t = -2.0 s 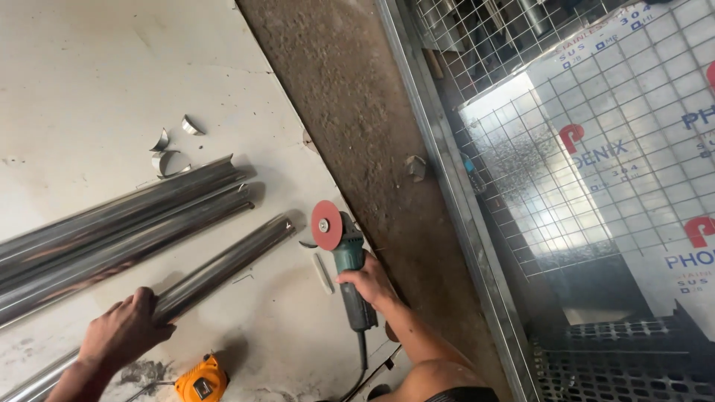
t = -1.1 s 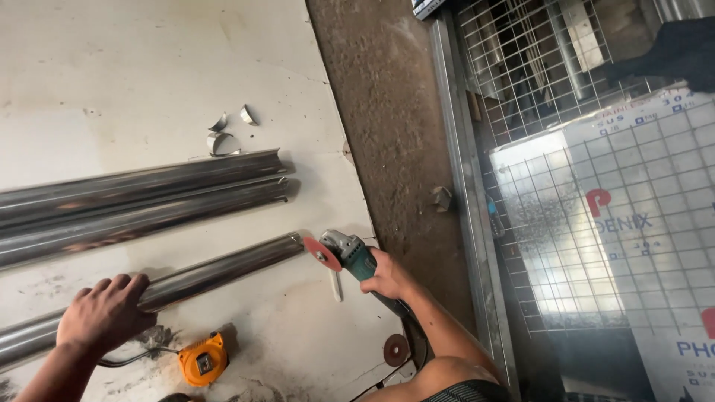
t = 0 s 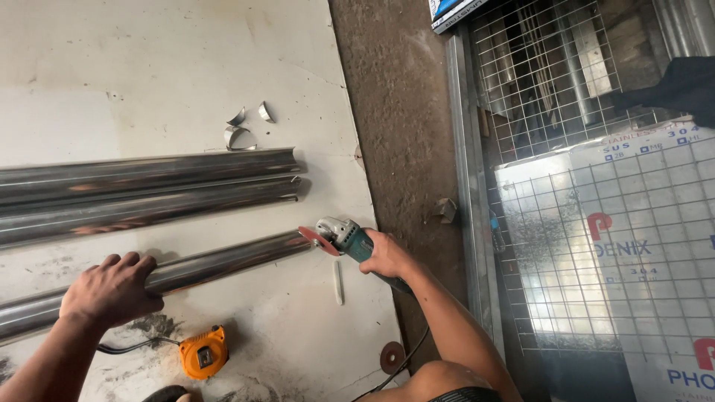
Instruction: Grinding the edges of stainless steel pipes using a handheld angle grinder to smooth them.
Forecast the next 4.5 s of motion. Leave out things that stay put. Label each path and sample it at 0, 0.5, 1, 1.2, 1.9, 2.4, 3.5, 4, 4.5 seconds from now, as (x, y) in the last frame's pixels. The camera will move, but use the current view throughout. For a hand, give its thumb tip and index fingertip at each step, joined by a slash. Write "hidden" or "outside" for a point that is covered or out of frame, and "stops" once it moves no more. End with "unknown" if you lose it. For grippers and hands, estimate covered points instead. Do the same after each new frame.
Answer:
green angle grinder with red disc: (357, 245) (357, 242) (358, 242) (359, 243) (358, 245) (354, 243) (348, 244) (351, 252) (349, 259)
right hand: (365, 269)/(365, 252) (363, 266)/(362, 247) (365, 267)/(360, 243) (367, 268)/(359, 243) (362, 271)/(362, 247) (357, 269)/(359, 244) (353, 273)/(354, 249) (353, 276)/(359, 259) (353, 285)/(360, 267)

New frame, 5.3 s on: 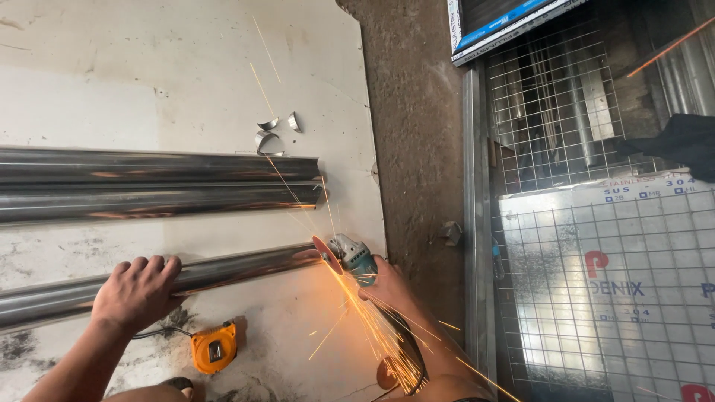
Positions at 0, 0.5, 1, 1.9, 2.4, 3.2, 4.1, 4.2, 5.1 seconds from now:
green angle grinder with red disc: (361, 267) (361, 269) (371, 274) (367, 280) (365, 280) (364, 278) (365, 282) (368, 281) (372, 282)
stainless steel pipe: (187, 278) (186, 279) (192, 278) (199, 273) (200, 274) (204, 274) (202, 275) (203, 273) (228, 264)
left hand: (184, 301)/(172, 262) (183, 302)/(170, 265) (179, 305)/(176, 261) (189, 298)/(191, 257) (189, 297)/(191, 254) (187, 297)/(189, 258) (191, 299)/(189, 256) (192, 297)/(188, 258) (222, 281)/(218, 251)
right hand: (366, 295)/(370, 272) (363, 295)/(368, 271) (369, 298)/(372, 277) (362, 306)/(371, 291) (360, 306)/(370, 292) (360, 301)/(368, 286) (359, 305)/(371, 291) stops

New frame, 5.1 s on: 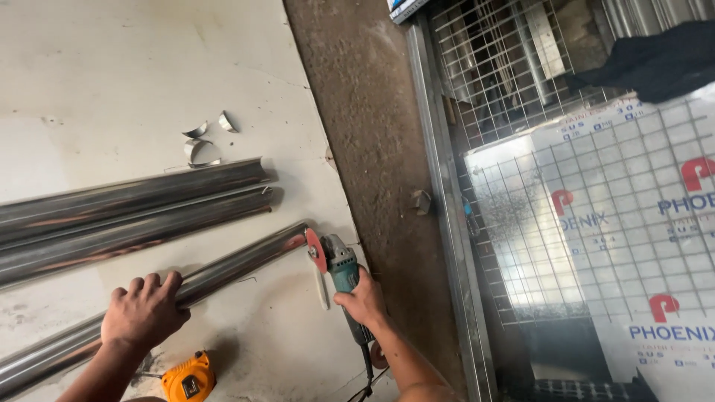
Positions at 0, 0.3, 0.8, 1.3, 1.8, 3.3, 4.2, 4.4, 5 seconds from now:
right hand: (338, 299)/(349, 285) (341, 298)/(352, 287) (340, 298)/(352, 287) (340, 298)/(351, 286) (338, 295)/(351, 271) (327, 288)/(338, 277) (327, 287)/(337, 274) (326, 283)/(336, 272) (322, 286)/(335, 274)

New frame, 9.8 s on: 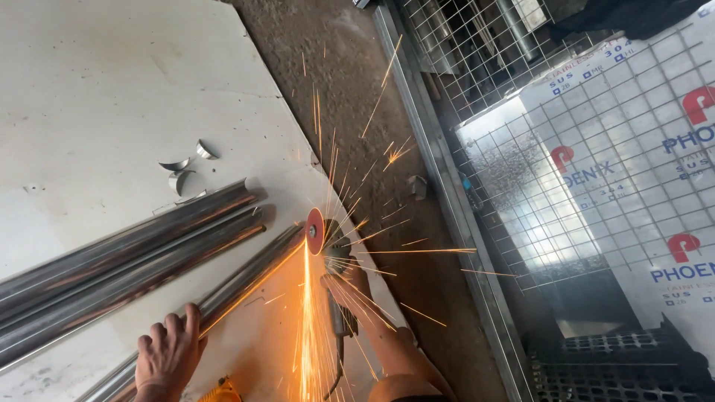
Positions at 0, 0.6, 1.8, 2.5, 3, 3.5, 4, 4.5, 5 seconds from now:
green angle grinder with red disc: (336, 261) (336, 260) (335, 266) (332, 264) (351, 260) (350, 261) (350, 260) (344, 258) (347, 268)
stainless steel pipe: (208, 312) (207, 312) (202, 311) (201, 312) (199, 323) (195, 326) (195, 324) (196, 324) (202, 326)
right hand: (322, 278)/(343, 272) (325, 283)/(335, 273) (329, 288)/(338, 277) (322, 287)/(334, 276) (348, 284)/(361, 273) (356, 284)/(358, 269) (358, 284)/(356, 264) (348, 282)/(347, 258) (347, 293)/(354, 278)

